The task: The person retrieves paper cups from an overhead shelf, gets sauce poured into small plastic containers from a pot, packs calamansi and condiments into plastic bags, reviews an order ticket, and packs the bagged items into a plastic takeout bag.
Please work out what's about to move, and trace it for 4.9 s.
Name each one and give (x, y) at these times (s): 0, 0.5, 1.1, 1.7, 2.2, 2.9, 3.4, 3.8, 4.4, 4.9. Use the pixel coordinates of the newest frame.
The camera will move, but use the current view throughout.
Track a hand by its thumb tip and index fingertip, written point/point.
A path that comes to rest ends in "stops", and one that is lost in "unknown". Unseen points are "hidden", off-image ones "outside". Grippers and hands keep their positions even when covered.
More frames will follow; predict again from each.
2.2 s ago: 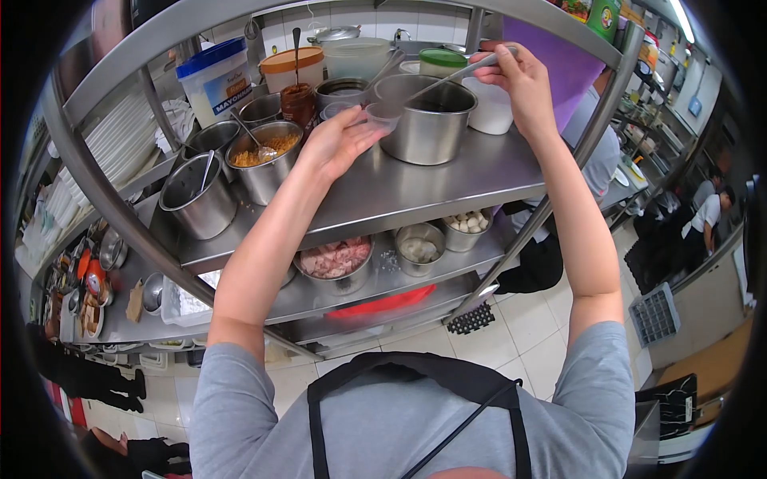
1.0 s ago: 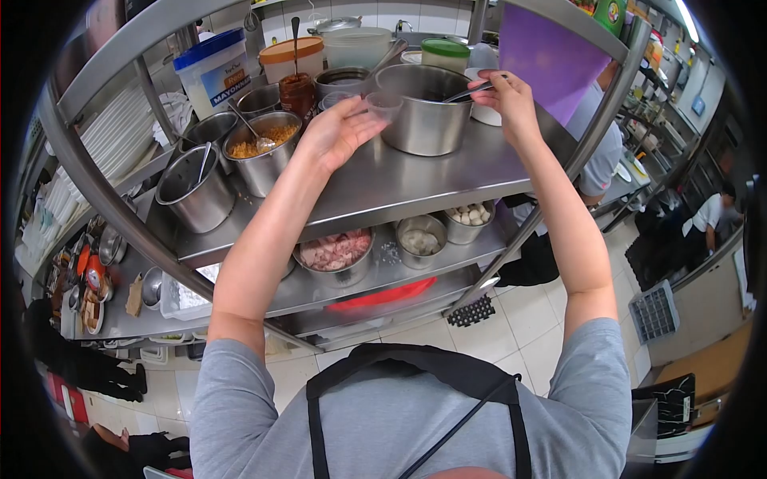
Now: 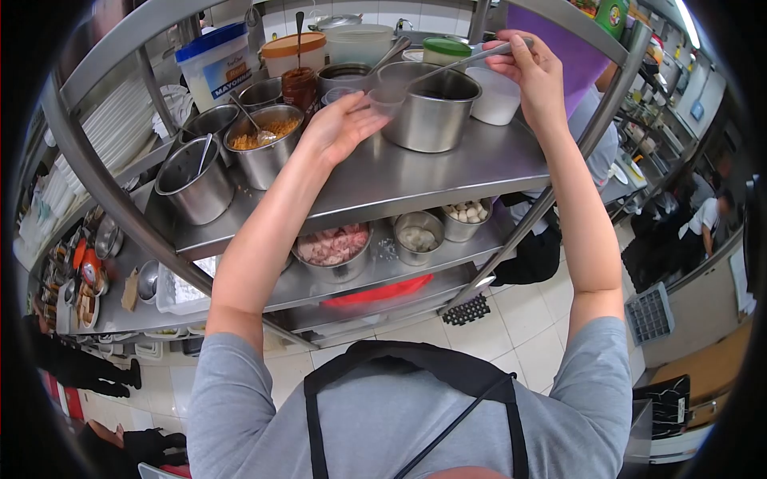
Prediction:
long metal ladle: (448, 66) (444, 67) (479, 93) hidden hidden hidden hidden hidden hidden hidden
small clear plastic sauce cup: (385, 101) (385, 100) (399, 118) (528, 269) (519, 388) outside outside outside outside outside
small clear plastic lid: (338, 96) (338, 96) (351, 114) (497, 240) (518, 380) outside outside outside outside outside
left hand: (358, 91)/(374, 99) (358, 91)/(374, 98) (373, 109)/(390, 117) (508, 253)/(518, 253) (525, 372)/(524, 376) outside outside outside outside unknown
right hand: (516, 39)/(501, 38) (514, 38)/(497, 35) (511, 86)/(515, 77) (520, 281)/(555, 250) (509, 390)/(549, 386) outside outside outside unknown

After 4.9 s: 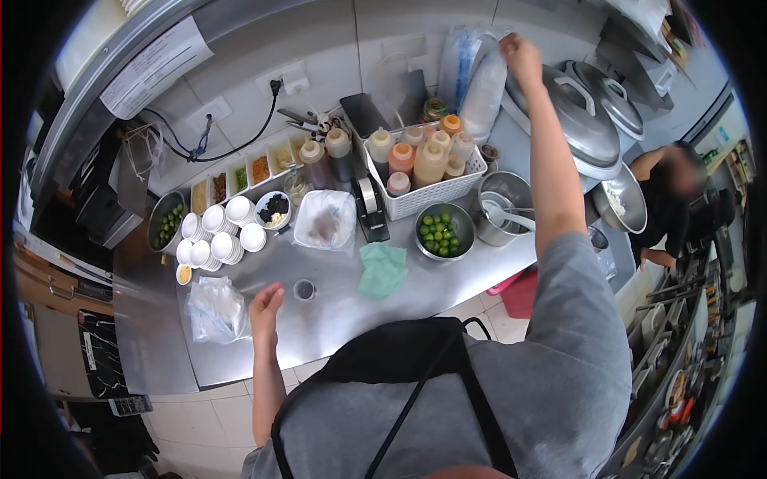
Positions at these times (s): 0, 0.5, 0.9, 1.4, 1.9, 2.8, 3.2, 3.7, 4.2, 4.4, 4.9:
clear plastic bag: hidden (365, 72) (264, 206) (219, 242) (216, 256) (280, 271) (287, 282) (297, 270) stops
left hand: (280, 293)/(278, 286) (278, 292)/(271, 277) (260, 285)/(259, 274) (190, 283)/(188, 271) (192, 273)/(193, 258) (277, 293)/(282, 269) (186, 257)/(183, 247) (170, 224)/(172, 219) (170, 220)/(169, 212) (169, 220)/(169, 212) (164, 237)/(166, 229)
right hand: (510, 47)/(506, 45) (390, 42)/(383, 42) (271, 127)/(259, 131) (249, 259)/(247, 236) (305, 282)/(307, 272) (304, 277)/(293, 268) (282, 285)/(271, 279) (355, 243)/(356, 235) (381, 250)/(383, 240) (430, 241)/(436, 233) (427, 227)/(432, 215)

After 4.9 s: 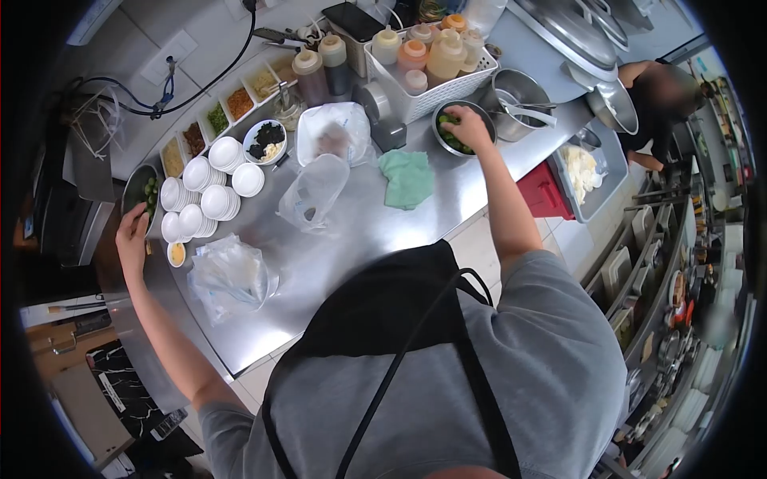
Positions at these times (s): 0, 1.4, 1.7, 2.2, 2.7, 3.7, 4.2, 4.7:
clear plastic bag: (314, 193) (297, 213) (298, 207) stops
small green calamansi fruits: (447, 122) (281, 239) hidden hidden hidden hidden hidden hidden
left hand: (145, 216)/(144, 206) (279, 251)/(264, 232) (254, 327)/(244, 316) (225, 408)/(225, 406) (201, 393)/(200, 390) (199, 387)/(198, 388) stops
right hand: (448, 126)/(450, 113) (300, 203)/(286, 192) (286, 294)/(287, 297) (244, 379)/(226, 369) (233, 379)/(212, 370) unknown

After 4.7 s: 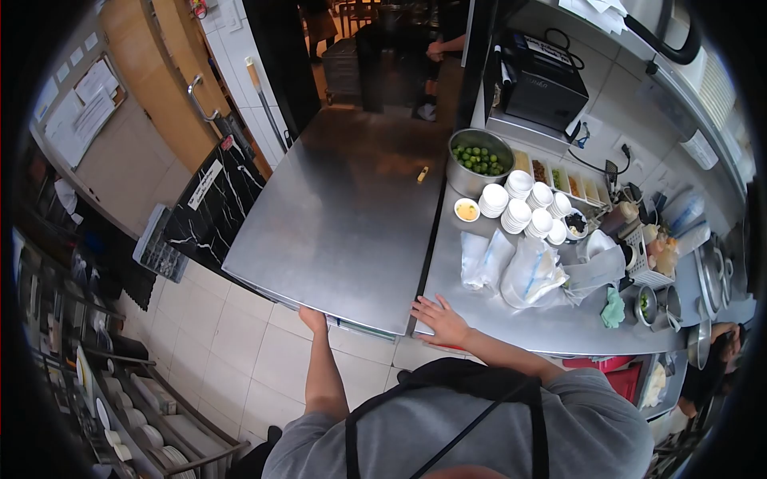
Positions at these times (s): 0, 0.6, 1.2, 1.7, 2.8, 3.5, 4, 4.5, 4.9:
clear plastic bag: (593, 274) (593, 274) (593, 274) (594, 279) (593, 269) (556, 290) (555, 286) (562, 295) (574, 292)
yellowish condiment packet: hidden (266, 336) (574, 304) (650, 265) hidden hidden hidden (581, 318) hidden
left hand: (311, 299)/(308, 298) (256, 345)/(256, 345) (561, 303)/(560, 302) (629, 264)/(628, 258) (607, 282)/(611, 267) (584, 288)/(576, 263) (581, 297)/(575, 287) (575, 311)/(573, 292) (570, 308)/(574, 296)

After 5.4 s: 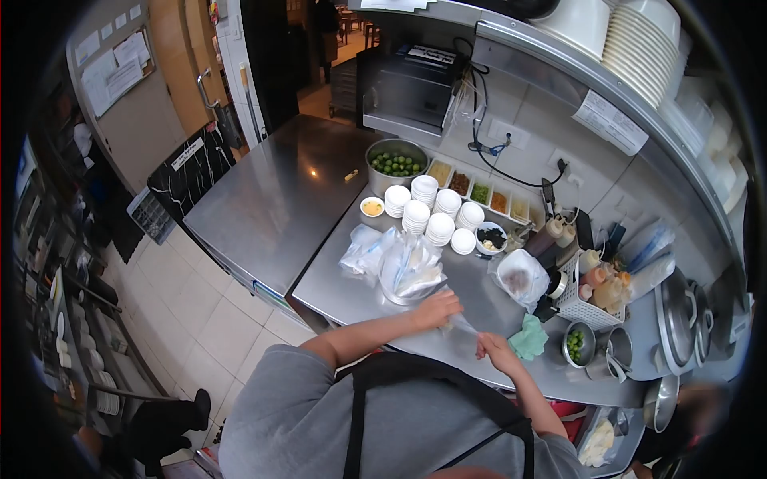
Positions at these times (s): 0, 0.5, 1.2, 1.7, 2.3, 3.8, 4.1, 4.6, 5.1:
clear plastic bag: (463, 326) (516, 319) (486, 298) (494, 303) (500, 317) (465, 315) stops
yellowish condiment packet: hidden hidden (486, 285) (491, 310) (497, 325) (462, 322) stops
white paper order ticket: (610, 122) (610, 122) (610, 122) (610, 122) (610, 122) (610, 124) (506, 230) (448, 258) (449, 267)
left hand: (450, 316)/(460, 311) (516, 313)/(513, 306) (490, 309)/(486, 305) (503, 308)/(506, 298) (519, 302)/(518, 297) (487, 293)/(490, 277) (488, 244)/(489, 230) (450, 258)/(452, 248) (449, 265)/(451, 256)
right hand: (480, 335)/(479, 351) (478, 306)/(474, 303) (492, 306)/(488, 308) (511, 304)/(512, 301) (529, 294)/(528, 293) (627, 157)/(632, 158) (527, 248)/(533, 247) (554, 308)/(564, 309) (544, 288)/(550, 290)

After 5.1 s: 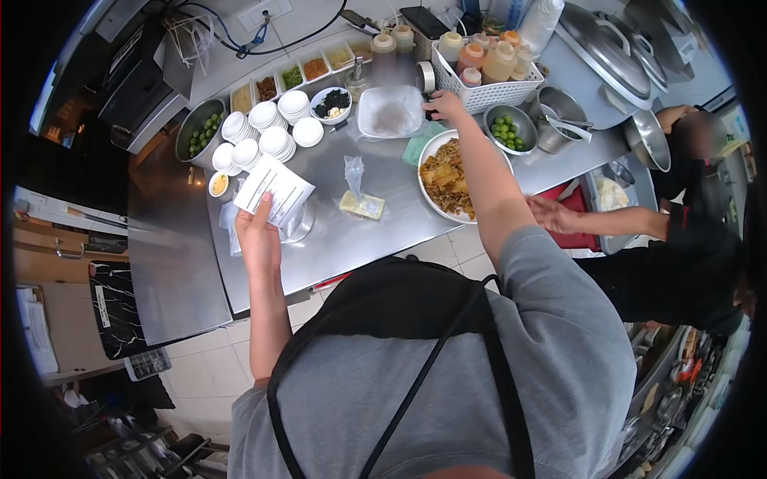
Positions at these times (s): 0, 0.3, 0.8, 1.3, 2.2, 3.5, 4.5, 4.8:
clear plastic bag: (360, 196) (360, 196) (360, 196) (360, 196) (360, 196) (367, 211) (316, 171) (223, 167)
yellowish condiment packet: (362, 206) (362, 206) (362, 206) (362, 206) (362, 206) (369, 215) (317, 175) (222, 170)
white paper order ticket: (273, 190) (279, 192) (288, 180) (294, 174) (308, 174) (356, 192) (299, 156) (191, 146)
left hand: (264, 195)/(264, 180) (269, 196)/(270, 181) (280, 180)/(278, 165) (290, 173)/(287, 158) (300, 163)/(312, 155) (348, 179)/(343, 161) (287, 155)/(280, 140) (176, 157)/(165, 147)
right hand: (424, 104)/(433, 100) (434, 91)/(433, 94) (440, 110)/(438, 113) (432, 115)/(430, 117) (310, 149)/(303, 140) (356, 168)/(360, 162) (394, 162)/(398, 141) (394, 175)/(394, 163)

